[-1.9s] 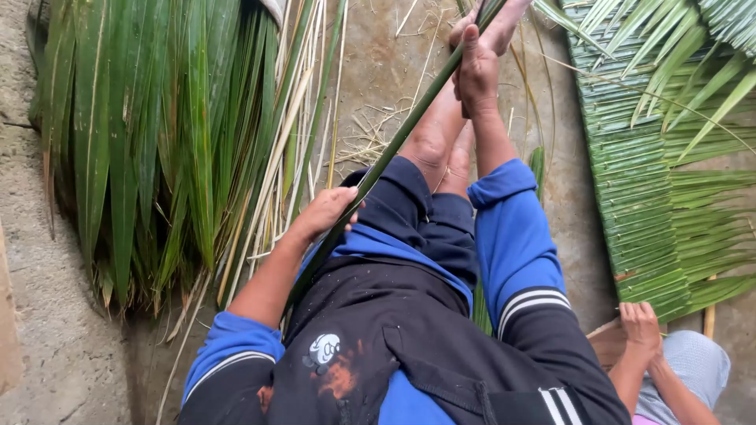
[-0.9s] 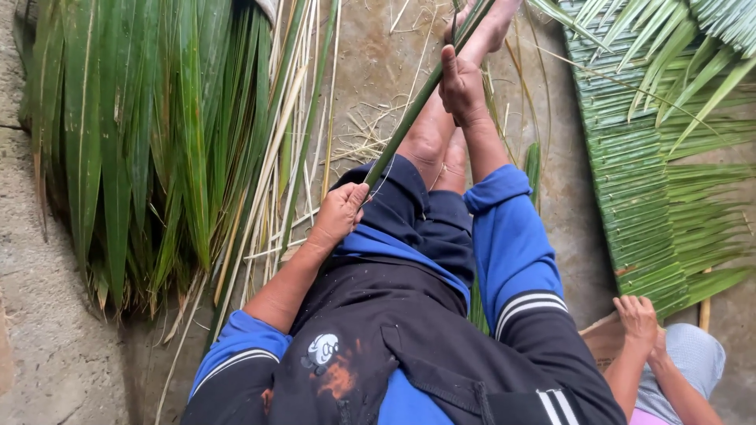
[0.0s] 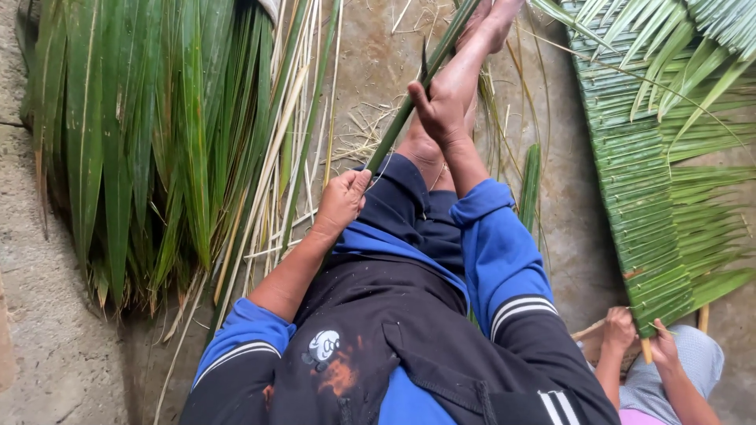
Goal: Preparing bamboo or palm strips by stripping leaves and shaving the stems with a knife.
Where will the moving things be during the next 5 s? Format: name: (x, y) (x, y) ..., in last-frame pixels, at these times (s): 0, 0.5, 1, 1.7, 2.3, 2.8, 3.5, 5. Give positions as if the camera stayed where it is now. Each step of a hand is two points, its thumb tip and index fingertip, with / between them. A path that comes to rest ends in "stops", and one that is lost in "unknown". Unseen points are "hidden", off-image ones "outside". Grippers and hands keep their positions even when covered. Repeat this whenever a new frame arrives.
small knife with dark wooden handle: (424, 73) (420, 83) (410, 81) (469, 30) (461, 39) (474, 68) (476, 41) (437, 66)
long green bamboo strip: (392, 133) (394, 132) (389, 129) (399, 149) (394, 146) (406, 138) (411, 132) (405, 137)
left hand: (367, 171)/(370, 187) (367, 170)/(372, 187) (366, 162)/(371, 177) (343, 241)/(342, 262) (350, 225)/(345, 244) (357, 215)/(352, 228) (365, 214)/(370, 226) (365, 207)/(376, 223)
right hand: (405, 85)/(423, 101) (423, 79)/(417, 118) (409, 81)/(406, 120) (465, 41)/(451, 58) (450, 48)/(453, 40) (503, 42)/(467, 62) (485, 38)/(463, 55) (447, 77)/(447, 85)

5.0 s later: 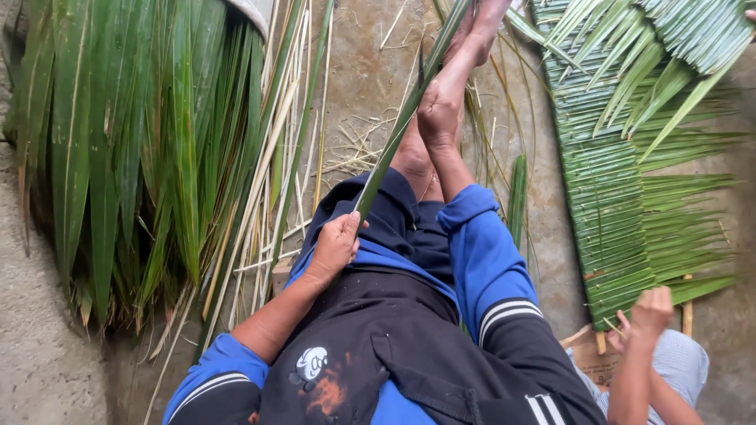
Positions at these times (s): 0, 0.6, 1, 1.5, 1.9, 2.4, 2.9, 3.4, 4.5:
small knife with dark wooden handle: (422, 76) (420, 83) (404, 101) (399, 96) (415, 73) (417, 64) (393, 80) (392, 92) (376, 119)
long green bamboo strip: (392, 144) (391, 149) (385, 152) (381, 146) (386, 143) (382, 155) (374, 161) (373, 160) (366, 161)
left hand: (354, 214)/(365, 229) (357, 211)/(368, 226) (354, 207)/(366, 223) (359, 189)/(369, 204) (373, 201)/(355, 176) (353, 242)/(352, 233) (355, 241)/(358, 236) (356, 234)/(361, 230) (352, 220)/(356, 217)
right hand: (431, 86)/(431, 93) (429, 92)/(418, 114) (414, 114)/(404, 132) (407, 110)/(395, 124) (425, 86)/(418, 102) (424, 77)/(421, 93) (402, 90)/(396, 105) (397, 97)/(389, 117) (383, 130)/(378, 152)

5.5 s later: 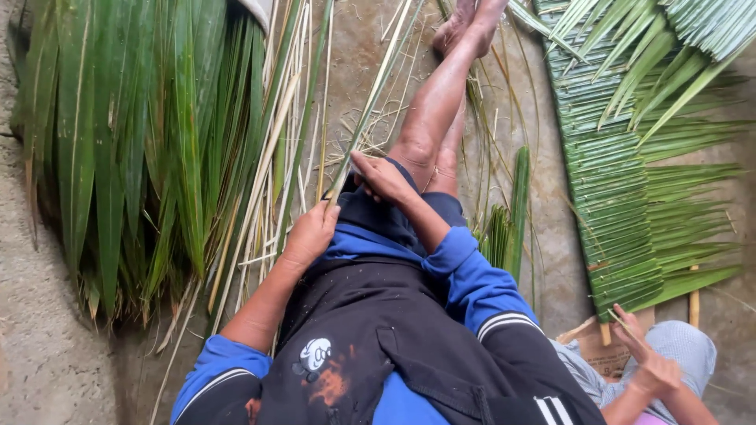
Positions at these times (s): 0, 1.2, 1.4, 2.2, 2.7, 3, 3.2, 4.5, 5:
small knife with dark wooden handle: (360, 179) (314, 223) (319, 233) (359, 164) (375, 152) (358, 156) (341, 180) (431, 149) (411, 150)
long green bamboo strip: (348, 163) (306, 199) (316, 206) (309, 220) (316, 227) (312, 227) (307, 235) (360, 138) (378, 147)
left hand: (336, 209)/(333, 209) (311, 160)/(325, 168) (330, 179)/(332, 173) (258, 321)/(257, 313) (237, 390)/(234, 388) (211, 377)/(214, 379) (248, 231)/(249, 223) (372, 116)/(372, 114) (394, 142)/(391, 139)
right hand: (354, 156)/(358, 185) (312, 223)/(338, 239) (316, 250)/(339, 244) (358, 140)/(349, 144) (373, 118)/(373, 119) (348, 141)/(342, 138) (330, 171)/(325, 167) (433, 137)/(425, 129) (410, 147)/(402, 123)

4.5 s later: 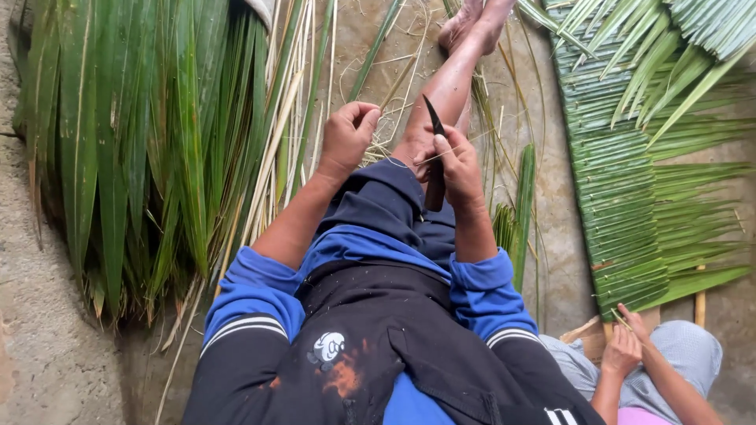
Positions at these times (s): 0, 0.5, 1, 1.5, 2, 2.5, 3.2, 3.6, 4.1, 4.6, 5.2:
small knife with dark wooden handle: (437, 148) (417, 149) (421, 156) (417, 158) (420, 160) (515, 119) (412, 166) (447, 153) (419, 169) (439, 147) (439, 154)
long green bamboo strip: (366, 136) (384, 145) (387, 145) (389, 146) (395, 149) (359, 156) (390, 154) (399, 156) (395, 153) (401, 151) (407, 148)
left hand: (378, 114)/(379, 112) (400, 140)/(397, 137) (387, 147)/(386, 146) (389, 154)/(388, 153) (393, 156)/(391, 155) (355, 169)/(356, 165) (385, 157)/(390, 145) (388, 165)/(394, 150) (389, 156)/(394, 143) (390, 159)/(397, 144) (403, 165)/(400, 142)
right hand: (440, 136)/(431, 127) (416, 145)/(408, 121) (413, 136)/(405, 119) (411, 149)/(399, 122) (412, 146)/(404, 139) (519, 87)/(503, 71) (406, 158)/(393, 129) (444, 134)/(433, 112) (414, 160)/(403, 129) (435, 134)/(427, 101) (431, 139)/(424, 115)

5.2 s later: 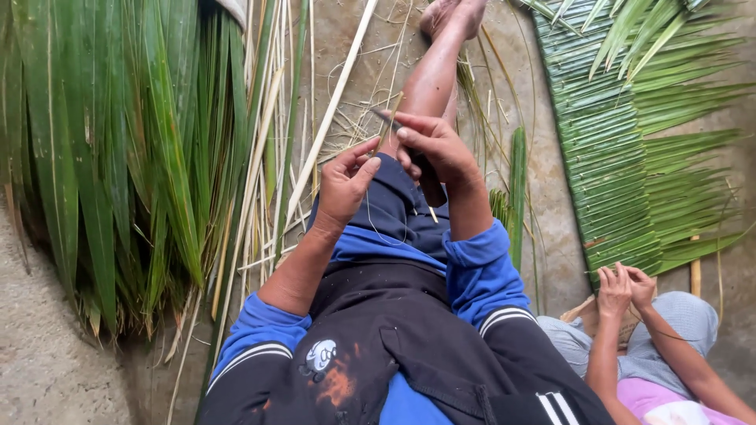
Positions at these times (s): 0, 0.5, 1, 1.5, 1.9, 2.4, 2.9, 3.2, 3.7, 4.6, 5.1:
small knife with dark wooden handle: (413, 148) (407, 143) (384, 162) (401, 145) (410, 148) (401, 149) (388, 160) (393, 149) (420, 159) (392, 164) (396, 168)
long green bamboo strip: (380, 144) (374, 145) (360, 149) (367, 153) (358, 150) (372, 156) (367, 151) (366, 150) (364, 148) (374, 149) (373, 150)
left hand: (378, 161)/(373, 138) (374, 156)/(371, 137) (355, 151)/(358, 152) (358, 157)/(367, 153) (351, 157)/(357, 150) (366, 160)/(371, 155) (358, 158)/(364, 153) (356, 156)/(365, 150) (357, 159)/(361, 151) (368, 149)/(371, 151) (367, 152)/(370, 154)
right hand: (404, 133)/(394, 108) (398, 131)/(387, 104) (377, 154)/(358, 131) (397, 134)/(387, 120) (401, 136)/(386, 108) (395, 140)/(378, 133) (385, 149)/(370, 133) (389, 141)/(379, 122) (411, 136)/(395, 110) (383, 155)/(367, 132) (390, 158)/(371, 136)

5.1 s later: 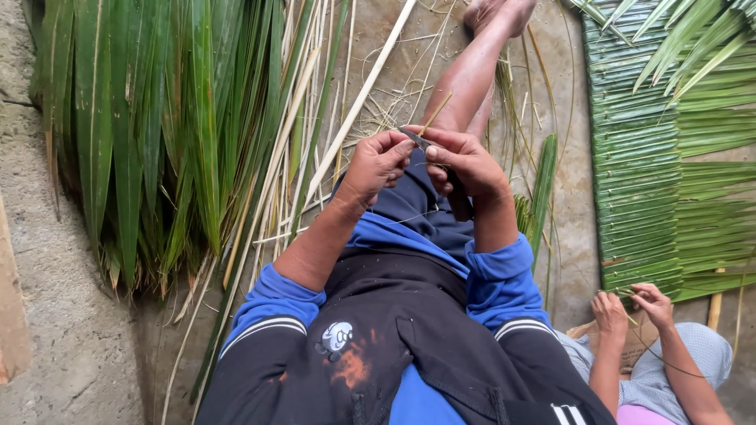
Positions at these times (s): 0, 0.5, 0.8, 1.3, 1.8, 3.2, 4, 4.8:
small knife with dark wooden handle: (437, 159) (502, 146) (440, 159) (472, 147) (446, 158) (436, 158) stops
left hand: (409, 139)/(411, 141) (404, 155)/(409, 154) (413, 141)/(417, 139) (414, 154)/(418, 153) (419, 144)/(420, 138) (411, 149)/(408, 149) stops
right hand: (433, 149)/(416, 123) (500, 103)/(489, 75) (433, 148)/(421, 121) (467, 114)/(462, 91) (438, 146)/(424, 119) (426, 140)/(425, 138) (421, 143)/(416, 135) (427, 142)/(425, 132)

